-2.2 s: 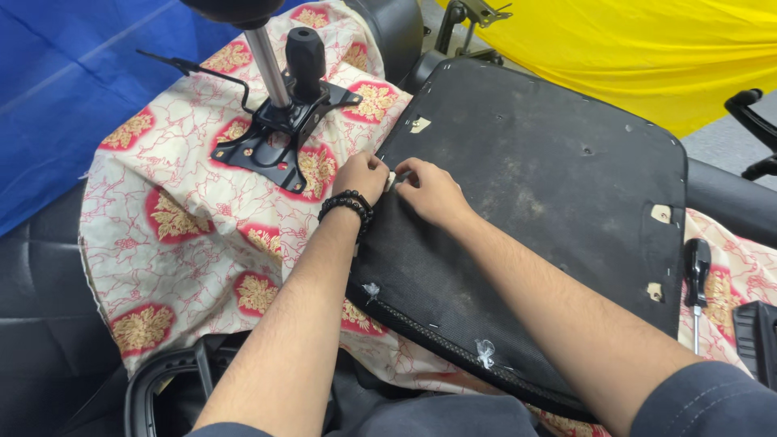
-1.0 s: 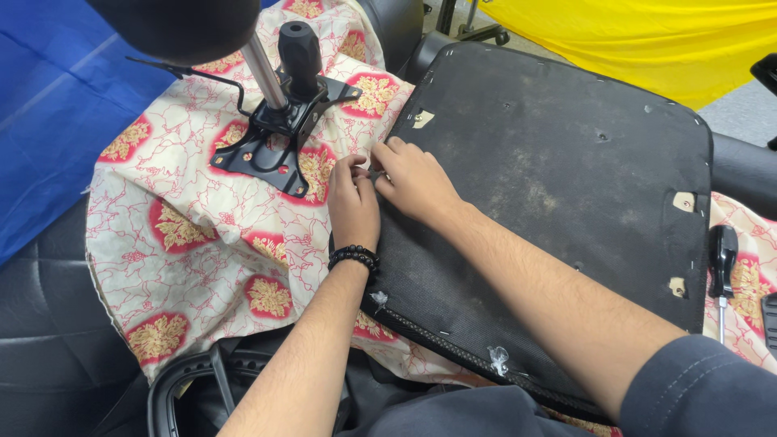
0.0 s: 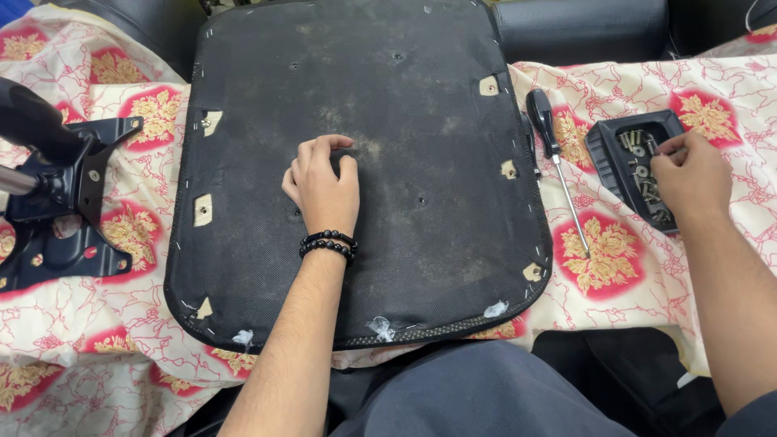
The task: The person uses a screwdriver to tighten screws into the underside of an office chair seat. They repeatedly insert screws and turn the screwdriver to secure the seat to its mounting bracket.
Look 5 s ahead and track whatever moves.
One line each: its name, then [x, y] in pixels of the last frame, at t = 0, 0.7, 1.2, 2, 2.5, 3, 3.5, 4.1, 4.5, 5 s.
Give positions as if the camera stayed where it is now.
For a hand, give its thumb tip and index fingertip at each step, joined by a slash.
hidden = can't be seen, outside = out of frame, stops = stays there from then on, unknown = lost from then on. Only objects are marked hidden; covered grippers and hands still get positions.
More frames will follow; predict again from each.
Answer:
black office chair seat: [358, 170] [368, 172] [364, 171] [369, 162] [374, 163] [367, 160] [358, 156] stops
black-handled screwdriver: [533, 158] [533, 158] [533, 158] [531, 135] [530, 125] [532, 108] [300, 37] [194, 47] [178, 57] [150, 64]
left hand: [346, 159]/[350, 146] [200, 192]/[167, 196] [189, 184]/[183, 207] [183, 182]/[181, 210] [213, 180]/[187, 169] [228, 163]/[199, 151] [212, 144]/[199, 128] [215, 140]/[205, 130] [215, 137]/[206, 128] [214, 128]/[209, 128]
right hand: [659, 164]/[665, 159] [563, 157]/[564, 150] [540, 167]/[534, 169] [519, 153]/[530, 162] [529, 146]/[537, 139] [529, 102]/[530, 111] [287, 32]/[300, 28] [180, 52]/[192, 38] [170, 68]/[178, 55] [141, 82]/[145, 78]

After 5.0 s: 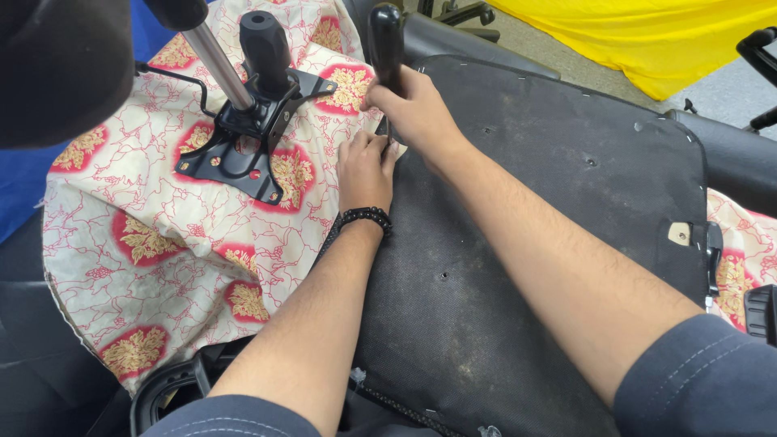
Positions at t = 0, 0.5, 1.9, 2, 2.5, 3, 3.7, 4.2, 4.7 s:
black-handled screwdriver: [388, 79] [405, 73] [392, 75] [400, 79] [396, 79] [516, 88] [579, 210] [582, 241] [578, 243]
left hand: [395, 146]/[388, 141] [396, 150]/[387, 141] [392, 152]/[382, 142] [390, 152]/[382, 141] [391, 155]/[380, 141] [393, 146]/[378, 140] [391, 148]/[388, 114] [393, 151]/[391, 121] [398, 147]/[396, 123]
right hand: [370, 90]/[372, 85] [371, 63]/[388, 70] [421, 22]/[381, 59] [430, 22]/[386, 75] [429, 23]/[385, 55] [582, 28]/[511, 51] [659, 150]/[584, 164] [655, 195]/[589, 202] [650, 198]/[587, 203]

